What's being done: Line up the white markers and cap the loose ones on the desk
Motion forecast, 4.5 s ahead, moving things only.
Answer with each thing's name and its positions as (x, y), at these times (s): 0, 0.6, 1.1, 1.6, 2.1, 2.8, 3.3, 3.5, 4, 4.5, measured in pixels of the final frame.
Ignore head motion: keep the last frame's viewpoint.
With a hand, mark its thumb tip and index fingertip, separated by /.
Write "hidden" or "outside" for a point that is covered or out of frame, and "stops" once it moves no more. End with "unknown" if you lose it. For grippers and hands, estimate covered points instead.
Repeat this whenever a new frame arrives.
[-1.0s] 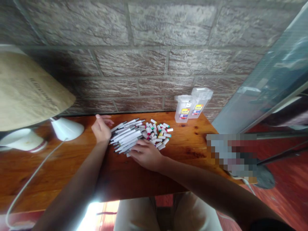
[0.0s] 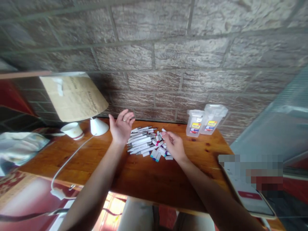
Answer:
pile of marker caps: (160, 147) (175, 142) (161, 150) (163, 144) (163, 147) stops
white marker: hidden hidden hidden hidden hidden hidden (131, 130) (122, 130) (113, 134) (116, 131)
left hand: (113, 113)/(132, 112) (146, 116)/(167, 115) (143, 114)/(163, 118) (150, 133)/(148, 133) (148, 137)/(146, 137) (147, 135)/(145, 134) (126, 131)/(127, 131) (120, 132)/(120, 131) (130, 129)/(131, 127) (134, 128)/(138, 132)
right hand: (162, 132)/(160, 135) (157, 134)/(155, 141) (161, 135)/(162, 134) (169, 131)/(169, 134) (165, 137)/(164, 138) (163, 139)/(163, 140) (167, 135)/(166, 138) stops

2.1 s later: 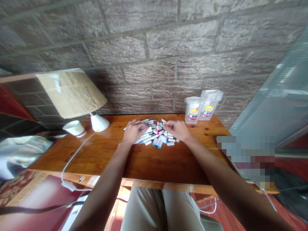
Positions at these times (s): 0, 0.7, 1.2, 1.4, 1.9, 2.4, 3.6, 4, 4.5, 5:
white marker: hidden hidden (130, 124) (122, 125) (114, 127) (117, 124) (117, 124) (117, 124) (115, 123) (109, 124)
white marker: hidden hidden hidden hidden hidden (134, 122) (132, 121) (129, 121) (118, 122) (110, 124)
left hand: (148, 128)/(146, 129) (146, 126)/(145, 126) (126, 126)/(127, 127) (120, 127)/(121, 127) (130, 123)/(131, 122) (134, 122)/(138, 126) (129, 119)/(129, 123) (127, 119)/(127, 125) (123, 122)/(119, 125) (120, 123)/(116, 127)

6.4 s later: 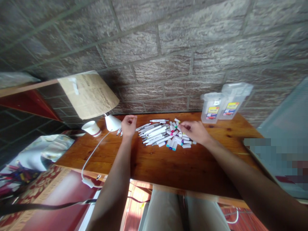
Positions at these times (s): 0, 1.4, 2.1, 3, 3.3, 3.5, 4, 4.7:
white marker: (141, 128) (129, 124) (128, 124) (122, 122) stops
white marker: hidden hidden hidden (145, 123) (137, 123) (132, 123) (133, 124) (128, 123)
left hand: (136, 116)/(137, 118) (132, 127)/(130, 126) (135, 126)/(131, 125) (143, 126)/(144, 126) (136, 127)/(135, 126) (134, 126)/(132, 129) (135, 127)/(132, 126) (133, 127)/(135, 128)

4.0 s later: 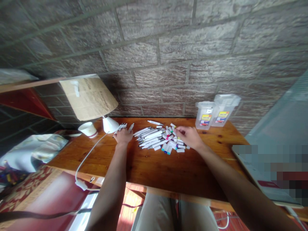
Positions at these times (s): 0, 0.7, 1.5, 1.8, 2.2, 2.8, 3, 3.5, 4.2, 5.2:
white marker: (131, 128) (126, 127) (124, 129) stops
white marker: hidden hidden (144, 130) (144, 130) (128, 128) stops
white marker: hidden hidden hidden hidden hidden hidden hidden hidden (145, 130) (132, 126)
left hand: (132, 130)/(128, 129) (130, 130)/(132, 131) (139, 128)/(141, 127) (140, 130)/(141, 130) (127, 130)/(129, 129) (130, 130)/(129, 131) (131, 131)/(130, 131) (134, 131)/(132, 131) (142, 131)/(143, 130) (132, 129)/(135, 128)

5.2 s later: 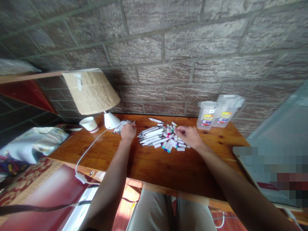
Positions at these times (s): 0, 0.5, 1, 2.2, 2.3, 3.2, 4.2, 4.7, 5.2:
white marker: hidden hidden (153, 130) (140, 126) (139, 126) (139, 125) hidden hidden (135, 126)
white marker: hidden hidden hidden hidden hidden hidden (147, 130) (145, 126) (141, 125)
left hand: (133, 127)/(136, 125) (138, 125)/(139, 123) (148, 125)/(149, 123) (139, 125)/(139, 125) (139, 125)/(141, 125) (141, 124)/(141, 122) (143, 125)/(143, 125) (141, 128)/(142, 128) (139, 128)/(142, 127)

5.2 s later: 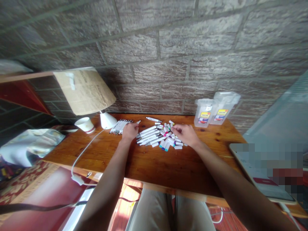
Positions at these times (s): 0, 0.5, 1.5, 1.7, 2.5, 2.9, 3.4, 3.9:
white marker: hidden hidden (150, 129) (148, 125) (136, 125) (136, 124) stops
left hand: (136, 126)/(139, 126) (138, 125)/(138, 127) (148, 130)/(148, 128) (145, 127)/(147, 125) (134, 126)/(133, 127) (132, 125)/(132, 125) (137, 126)/(133, 122) (137, 122)/(137, 122)

